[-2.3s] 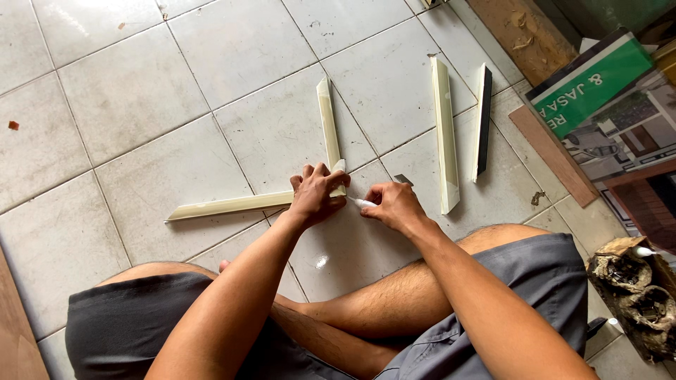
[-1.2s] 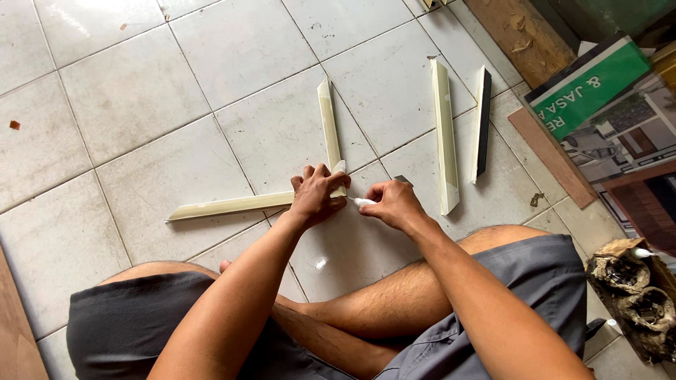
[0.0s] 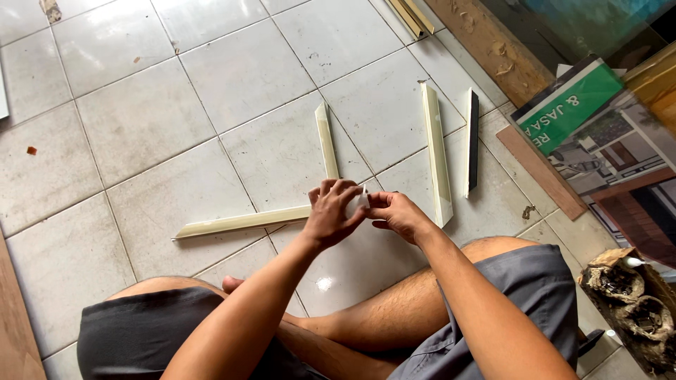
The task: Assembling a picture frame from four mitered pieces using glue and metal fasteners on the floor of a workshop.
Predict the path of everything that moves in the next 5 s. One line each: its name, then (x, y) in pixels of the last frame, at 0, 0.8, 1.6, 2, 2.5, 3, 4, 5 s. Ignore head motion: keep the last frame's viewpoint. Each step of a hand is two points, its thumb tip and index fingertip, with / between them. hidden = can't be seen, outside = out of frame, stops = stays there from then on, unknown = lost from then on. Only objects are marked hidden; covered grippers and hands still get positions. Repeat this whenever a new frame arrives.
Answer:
small white glue bottle: (357, 204) (364, 187) (453, 180) outside (556, 330) (540, 329) (543, 327) (552, 322)
small metal cutter blade: hidden hidden hidden hidden (592, 325) (596, 339) hidden (631, 345)
left hand: (358, 213)/(366, 194) (374, 191)/(373, 188) (472, 177)/(473, 181) outside (550, 331)/(544, 333) (533, 334)/(517, 326) (529, 333)/(518, 321) (554, 330)/(550, 330)
right hand: (360, 215)/(361, 202) (397, 205)/(392, 204) (449, 190)/(445, 178) (632, 306)/(631, 302) (584, 331)/(585, 330) (589, 344)/(590, 347) (586, 331)/(585, 343) (621, 347)/(613, 346)

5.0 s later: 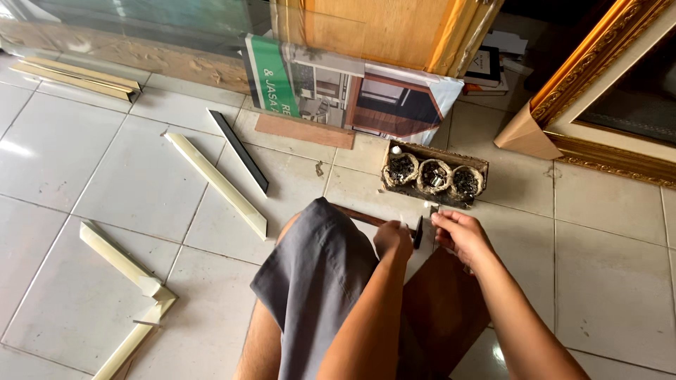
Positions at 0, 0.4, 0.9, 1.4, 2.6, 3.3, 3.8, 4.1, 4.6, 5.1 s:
L-shaped cream and black frame section: (165, 299) (165, 299) (165, 299) (165, 299) (164, 310) stops
small white glue bottle: (405, 227) (300, 159) (120, 339) (125, 300) (169, 267) (169, 267) (169, 267) (169, 267) (169, 266) (175, 303)
small metal cutter blade: (433, 211) (335, 161) (201, 272) hidden hidden hidden hidden hidden (204, 277) (204, 277)
left hand: (409, 232)/(409, 233) (311, 170)/(297, 154) (123, 338)/(116, 325) (128, 301)/(120, 290) (167, 320)/(148, 316) (167, 320)/(149, 318) (165, 323)/(156, 302) stops
right hand: (432, 217)/(432, 217) (341, 163)/(345, 160) (204, 268)/(202, 265) (125, 321)/(120, 296) (154, 303)/(177, 306) (152, 307)/(176, 306) (162, 310)/(175, 314) (157, 311)/(179, 310) (179, 271)/(178, 254) (183, 304)/(186, 297)

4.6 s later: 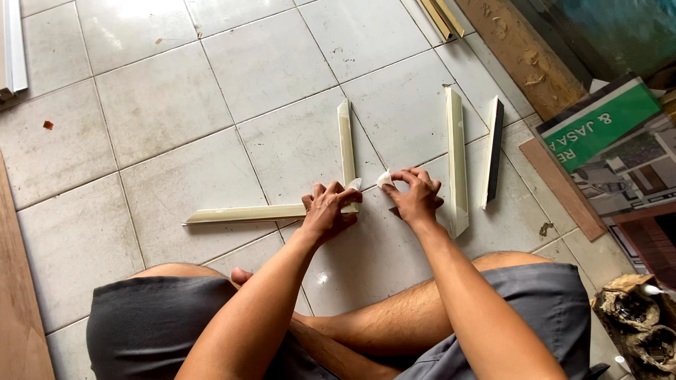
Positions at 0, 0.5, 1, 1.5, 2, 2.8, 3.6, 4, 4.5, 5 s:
small white glue bottle: (386, 180) (377, 212) (372, 222) (371, 221) (371, 221) (375, 218) (414, 175) stops
small metal cutter blade: (395, 211) (395, 211) (395, 211) (395, 211) (395, 211) (395, 211) (395, 211) (361, 209) (372, 207) (383, 205)
right hand: (386, 190)/(395, 178) (378, 218)/(382, 215) (372, 227)/(378, 224) (369, 227)/(377, 225) (370, 225)/(377, 225) (374, 225)/(382, 223) (406, 190)/(419, 178) (355, 213)/(357, 205) (362, 219)/(363, 199) (376, 202)/(374, 202)

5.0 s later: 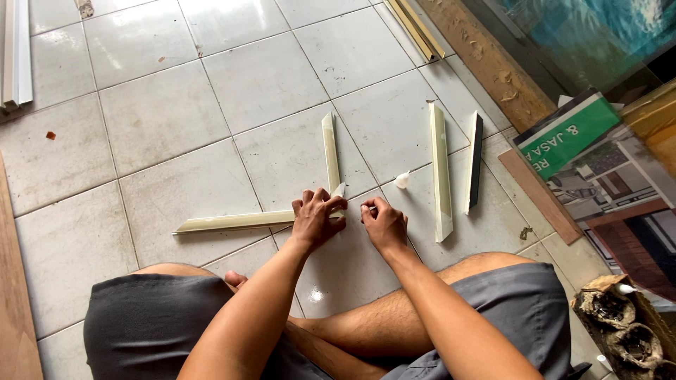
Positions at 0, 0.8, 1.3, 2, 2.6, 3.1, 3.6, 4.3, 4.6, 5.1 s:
L-shaped cream and black frame section: (338, 213) (334, 210) (340, 222) (327, 186) (329, 189) (332, 190) (333, 196) stops
small white glue bottle: (402, 182) (402, 182) (402, 182) (402, 182) (402, 182) (404, 181) (361, 202) stops
left hand: (342, 220)/(343, 209) (325, 221)/(319, 204) (329, 215)/(308, 230) (306, 188)/(295, 145) (337, 204)/(331, 155) (337, 210)/(340, 168) (332, 212)/(339, 171) (330, 214)/(343, 173) stops
right hand: (364, 207)/(363, 207) (374, 191)/(363, 208) (350, 197)/(344, 197) (343, 204)/(351, 197) (340, 211)/(349, 204) (398, 189)/(419, 166) (355, 206)/(358, 203) (346, 206)/(356, 209) stops

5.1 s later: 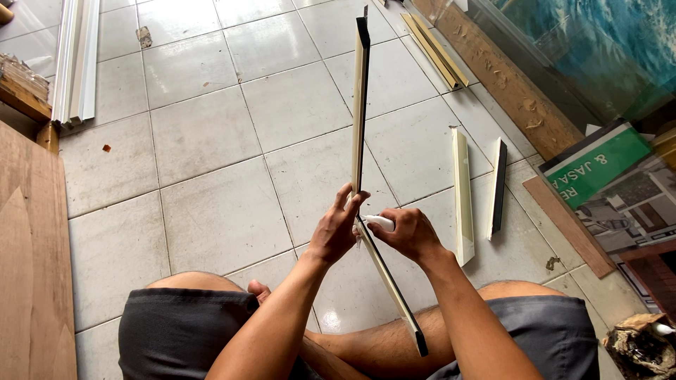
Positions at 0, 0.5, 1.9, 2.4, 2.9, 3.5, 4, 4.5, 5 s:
small white glue bottle: (382, 223) (382, 222) (382, 223) (383, 223) (411, 203) (408, 211) stops
right hand: (367, 224)/(381, 231) (366, 224)/(382, 231) (368, 222)/(384, 232) (368, 222)/(384, 234) (394, 203)/(400, 214) (403, 218)/(404, 207) (418, 201)/(429, 199) (398, 203)/(398, 228) (390, 206)/(391, 229)

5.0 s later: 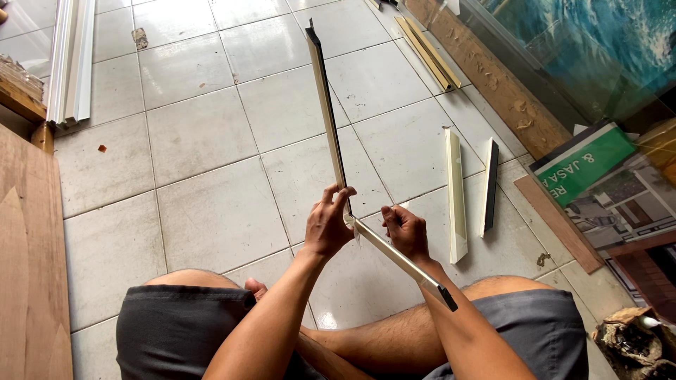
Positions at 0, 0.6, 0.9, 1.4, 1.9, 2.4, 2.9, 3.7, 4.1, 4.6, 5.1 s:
L-shaped cream and black frame section: (352, 220) (353, 215) (355, 217) (360, 202) (363, 207) (364, 209) (366, 210) (367, 211) (366, 209) (368, 211) (355, 215)
left hand: (353, 228)/(354, 193) (360, 221)/(356, 190) (352, 227)/(362, 196) (370, 213)/(360, 184) (371, 218)/(361, 182) unknown
right hand: (385, 205)/(386, 228) (360, 216)/(356, 238) (361, 214)/(359, 238) (413, 214)/(424, 201) (394, 212)/(401, 211) (397, 216)/(394, 217) (393, 216)/(393, 215) (394, 212)/(398, 216) (399, 216)/(403, 219) (409, 214)/(415, 210) (358, 241)/(365, 197)

